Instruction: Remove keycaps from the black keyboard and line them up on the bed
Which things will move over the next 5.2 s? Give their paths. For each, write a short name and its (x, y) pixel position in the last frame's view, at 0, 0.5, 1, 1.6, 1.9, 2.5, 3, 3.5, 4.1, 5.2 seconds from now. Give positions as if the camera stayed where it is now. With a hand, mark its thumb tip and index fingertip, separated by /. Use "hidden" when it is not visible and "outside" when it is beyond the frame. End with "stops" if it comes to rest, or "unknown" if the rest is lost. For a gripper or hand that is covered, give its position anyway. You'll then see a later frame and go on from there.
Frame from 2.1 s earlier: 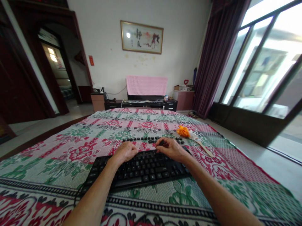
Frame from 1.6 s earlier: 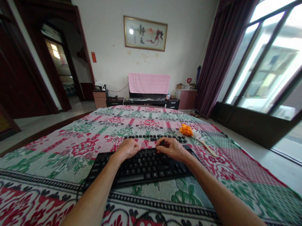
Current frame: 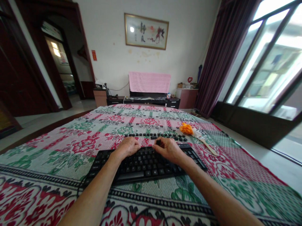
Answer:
small black-handled keycap puller: (159, 143) (161, 143) (162, 143) (154, 145) (153, 145) (155, 144) (161, 137) (159, 137) (159, 138) (168, 136)
black keycap: hidden hidden hidden hidden hidden (151, 151) (153, 146) (153, 145) (150, 145) (148, 139)
left hand: (139, 147)/(137, 152) (139, 147)/(136, 153) (139, 147)/(141, 150) (139, 147)/(136, 152) (139, 147)/(137, 153) (139, 147)/(136, 153) (149, 151)/(152, 144) (152, 148)/(153, 147) (151, 148)/(154, 147) (148, 139)/(150, 137)
right hand: (154, 146)/(155, 148) (157, 143)/(157, 146) (158, 142)/(158, 146) (153, 147)/(153, 148) (153, 147)/(152, 148) (155, 145)/(154, 145) (157, 137)/(157, 139) (155, 138)/(154, 141) (155, 138)/(154, 141) (164, 136)/(163, 137)

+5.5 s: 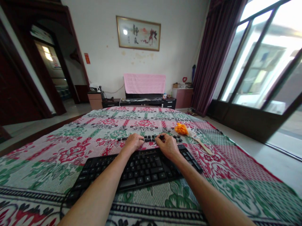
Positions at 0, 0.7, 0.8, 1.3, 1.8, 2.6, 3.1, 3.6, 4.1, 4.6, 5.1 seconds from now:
small black-handled keycap puller: (161, 137) (157, 140) (154, 142) (148, 145) (145, 148) (151, 145) (142, 152) (151, 147) (146, 148) (148, 147) (153, 145)
left hand: (142, 142)/(144, 140) (140, 145)/(143, 145) (139, 148)/(141, 149) (136, 150)/(138, 152) (136, 151)/(138, 152) (135, 153)/(139, 154) (135, 152)/(139, 152) stops
right hand: (157, 138)/(157, 139) (151, 142)/(151, 142) (149, 144)/(148, 145) (144, 146)/(143, 148) (141, 150)/(141, 152) (146, 147)/(147, 150) (142, 153)/(140, 155) (145, 147)/(146, 151) (142, 151)/(142, 154) (145, 149)/(145, 152) (148, 147)/(148, 150)

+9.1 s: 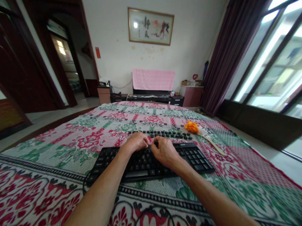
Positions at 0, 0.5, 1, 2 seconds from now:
right hand: (154, 144)/(153, 146) (156, 140)/(155, 143) (159, 140)/(159, 141) (152, 142)/(151, 144)

